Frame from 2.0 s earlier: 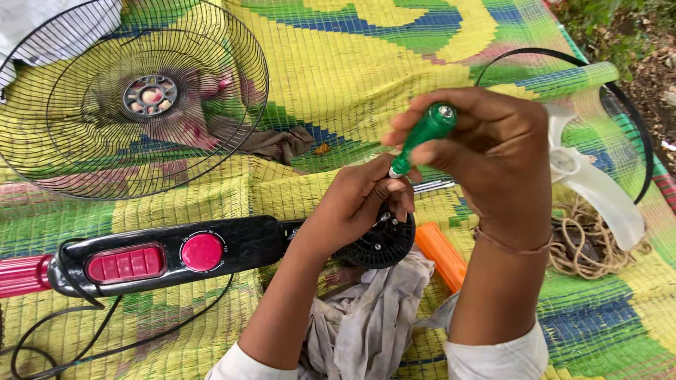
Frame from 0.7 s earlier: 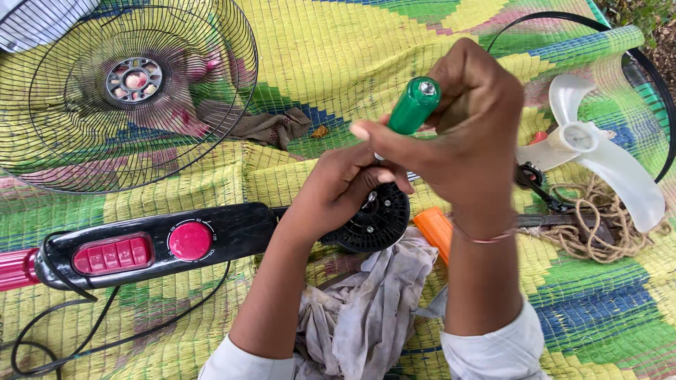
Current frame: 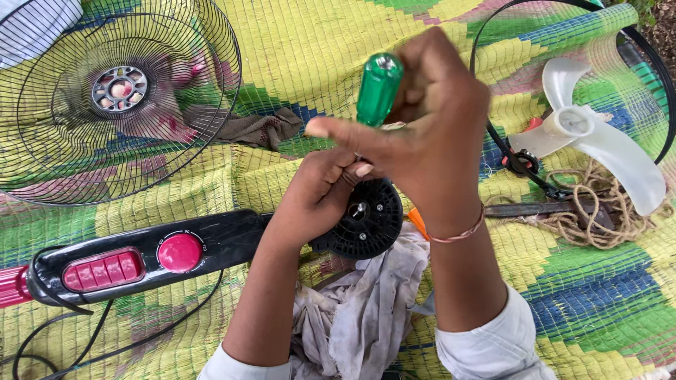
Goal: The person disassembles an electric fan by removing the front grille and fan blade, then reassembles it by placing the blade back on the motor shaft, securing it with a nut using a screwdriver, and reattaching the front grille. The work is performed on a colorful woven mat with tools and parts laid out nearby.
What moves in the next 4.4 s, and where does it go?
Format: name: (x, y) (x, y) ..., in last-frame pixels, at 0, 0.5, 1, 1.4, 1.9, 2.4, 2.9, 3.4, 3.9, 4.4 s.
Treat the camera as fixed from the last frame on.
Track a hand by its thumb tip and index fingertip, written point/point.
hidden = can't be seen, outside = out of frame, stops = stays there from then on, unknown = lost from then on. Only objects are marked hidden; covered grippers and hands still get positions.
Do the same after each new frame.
green-handled screwdriver: (371, 114) (368, 128) (396, 156) (405, 149) (380, 111) (486, 118) (440, 190) (444, 189) (440, 191) (387, 161)
black fan motor on its stand: (361, 218) (363, 224) (368, 236) (377, 243) (375, 234) (360, 216) stops
left hand: (361, 172)/(376, 163) (371, 169)/(392, 172) (377, 199)/(386, 187) (378, 213)/(393, 205) (374, 185)/(382, 172) (367, 164)/(387, 175) (354, 172)/(382, 171) (357, 173)/(382, 175) (363, 179)/(382, 177) (383, 198)/(382, 181)
right hand: (328, 117)/(393, 81) (364, 137)/(361, 96) (413, 165)/(376, 117) (398, 170)/(385, 133) (347, 130)/(378, 78) (448, 135)/(512, 27) (440, 204)/(482, 150) (443, 200)/(491, 143) (419, 200)/(461, 147) (381, 166)/(384, 114)

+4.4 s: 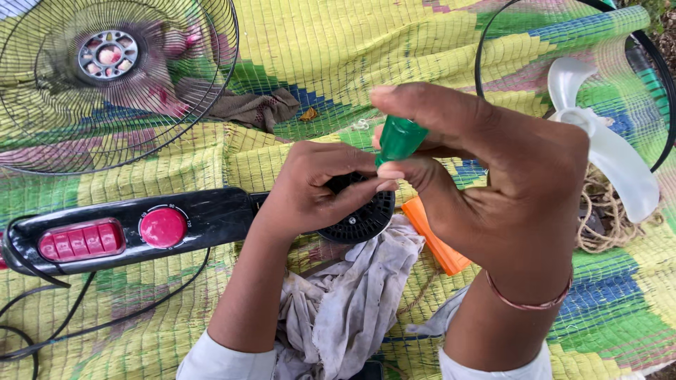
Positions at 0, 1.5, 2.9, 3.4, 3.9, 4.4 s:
green-handled screwdriver: (393, 148) (417, 115) hidden (413, 141) (362, 86) (394, 70)
left hand: (384, 188)/(384, 171) (371, 165)/(386, 148) (372, 202)/(366, 188) (367, 182)/(353, 175) (373, 173)/(364, 170) (381, 171)/(373, 165)
right hand: (386, 152)/(395, 96) (391, 130)/(404, 83) (453, 184)/(418, 225) (378, 166)/(376, 197) (290, 84)/(308, 115) (335, 20)/(345, 39)

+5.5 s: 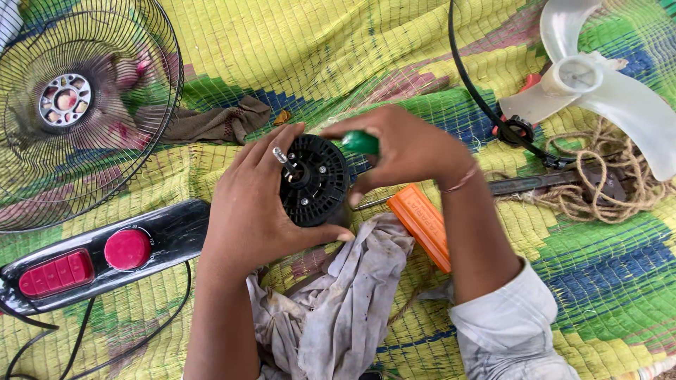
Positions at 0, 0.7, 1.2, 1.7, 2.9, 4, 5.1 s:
green-handled screwdriver: (359, 142) (361, 158) hidden hidden hidden hidden (405, 188)
black fan motor on its stand: (313, 182) (315, 180) (320, 188) (323, 184) (375, 224) hidden (319, 222)
left hand: (348, 233)/(294, 124) (351, 212)/(285, 126) (353, 229)/(305, 142) (351, 228)/(305, 139) (386, 256)/(375, 193) (353, 251)/(340, 201) (321, 281)/(305, 160)
right hand: (356, 199)/(326, 144) (353, 193)/(330, 154) (528, 150)/(415, 189) (476, 138)/(395, 188) (425, 218)/(420, 211) (341, 260)/(347, 248) (414, 216)/(410, 171)

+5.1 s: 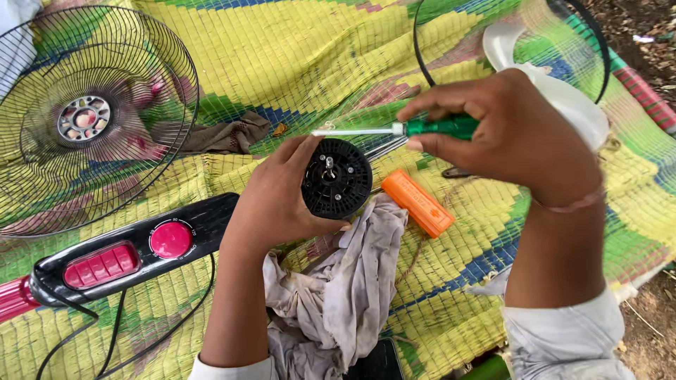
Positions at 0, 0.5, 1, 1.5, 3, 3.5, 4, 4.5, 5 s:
green-handled screwdriver: (407, 129) (324, 112) (343, 102) (329, 104) (457, 123) (445, 127) (435, 130) (454, 94) (507, 174)
black fan motor on its stand: (335, 178) (330, 175) (328, 168) (329, 167) (348, 205) (354, 213) (351, 212) (334, 201) (335, 203)
left hand: (341, 229)/(319, 128) (348, 211)/(316, 120) (357, 202)/(289, 93) (357, 210)/(300, 110) (361, 232)/(349, 166) (356, 244)/(357, 177) (355, 244)/(355, 175) (349, 235)/(336, 166) (321, 193)/(332, 165)
right hand: (417, 148)/(408, 117) (335, 123)/(324, 112) (346, 118)/(340, 105) (333, 116)/(331, 93) (491, 88)/(478, 102) (465, 108)/(465, 102) (474, 97)/(450, 99) (452, 105)/(440, 123) (525, 179)/(495, 180)

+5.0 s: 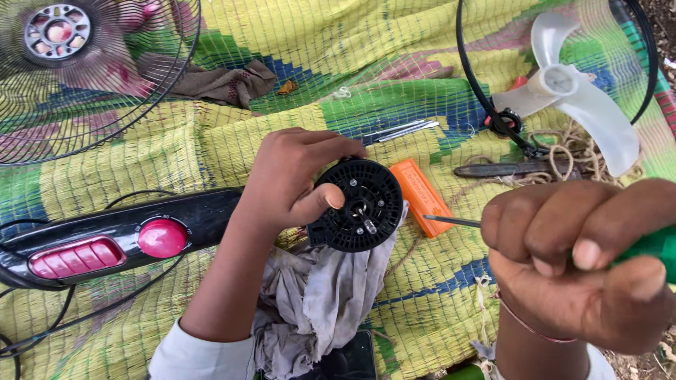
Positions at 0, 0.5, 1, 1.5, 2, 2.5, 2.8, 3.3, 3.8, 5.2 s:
green-handled screwdriver: (623, 248) (538, 285) (416, 249) (405, 241) (412, 181) (408, 179) (412, 195) (404, 168) (413, 168) (400, 155)
black fan motor on its stand: (357, 205) (357, 203) (353, 205) (349, 199) (352, 194) (354, 194) (357, 191) (360, 175) (360, 175) (354, 176)
left hand: (349, 196)/(360, 151) (350, 205)/(350, 156) (354, 184)/(345, 155) (351, 168)/(341, 150) (355, 175)/(338, 144) (362, 231)/(353, 156) (372, 193)/(364, 151) (381, 179)/(380, 152) (374, 167)/(372, 155) (378, 165)/(369, 142)
right hand: (662, 271)/(592, 244) (637, 331)/(499, 284) (397, 290)/(435, 238) (384, 259)/(421, 260) (394, 207)/(420, 171) (388, 205)/(411, 159) (389, 207)/(406, 196) (390, 173)/(406, 174) (382, 172)/(459, 115) (389, 154)/(405, 107)

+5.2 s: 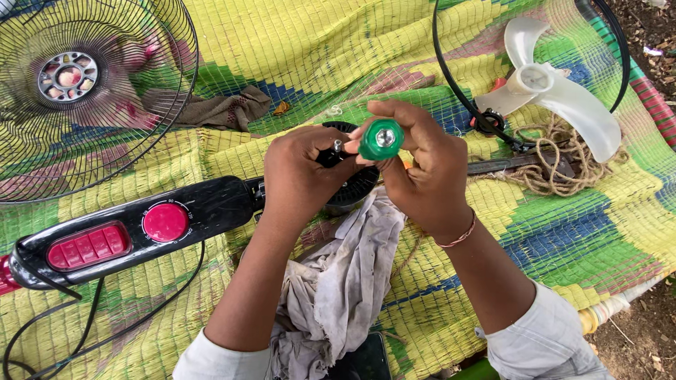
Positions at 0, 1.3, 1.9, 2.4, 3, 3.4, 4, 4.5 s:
green-handled screwdriver: (377, 144) (395, 130) (351, 140) (378, 106) (344, 145) (383, 111) (369, 134) (347, 142)
black fan motor on its stand: (343, 174) (334, 169) (325, 173) (329, 175) (321, 171) (335, 173) (341, 191) (334, 178)
left hand: (363, 162)/(352, 142) (336, 155)/(342, 135) (330, 144)/(334, 117) (348, 161)/(350, 125) (361, 164)/(336, 145) (365, 160)/(360, 109) (353, 153)/(364, 129) (378, 162)/(385, 114)
right hand: (368, 144)/(375, 103) (368, 152)/(362, 152) (336, 171)/(346, 155) (352, 160)/(348, 153) (338, 181)/(347, 165) (348, 166)/(359, 155) (340, 182)/(351, 170) (347, 180)/(347, 174)

